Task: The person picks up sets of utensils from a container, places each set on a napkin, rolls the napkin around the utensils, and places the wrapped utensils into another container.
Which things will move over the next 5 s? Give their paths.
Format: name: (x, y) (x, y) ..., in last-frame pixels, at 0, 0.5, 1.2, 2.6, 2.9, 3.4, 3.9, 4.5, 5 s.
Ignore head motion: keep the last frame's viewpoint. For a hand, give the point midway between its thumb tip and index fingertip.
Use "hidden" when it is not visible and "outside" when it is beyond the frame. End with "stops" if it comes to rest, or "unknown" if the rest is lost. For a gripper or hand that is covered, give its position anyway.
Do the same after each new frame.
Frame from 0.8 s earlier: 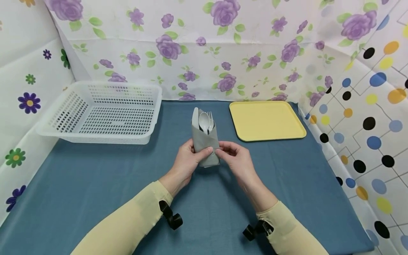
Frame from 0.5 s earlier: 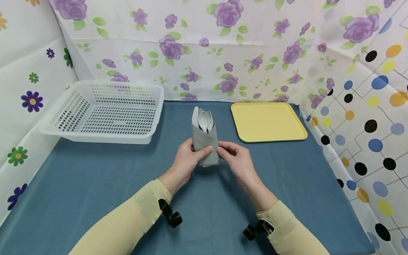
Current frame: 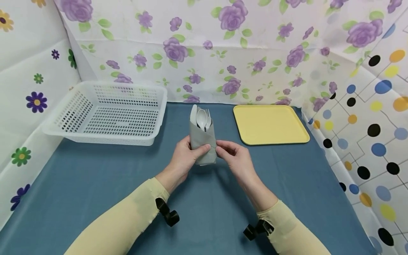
gray napkin-wrapped utensil set: (202, 135) (192, 128) (178, 121) (130, 103) (130, 108) (138, 115) (141, 117) stops
left hand: (205, 141) (195, 133) (181, 126) (134, 108) (131, 112) (137, 120) (140, 123) stops
right hand: (213, 145) (209, 143) (199, 141) (159, 144) stops

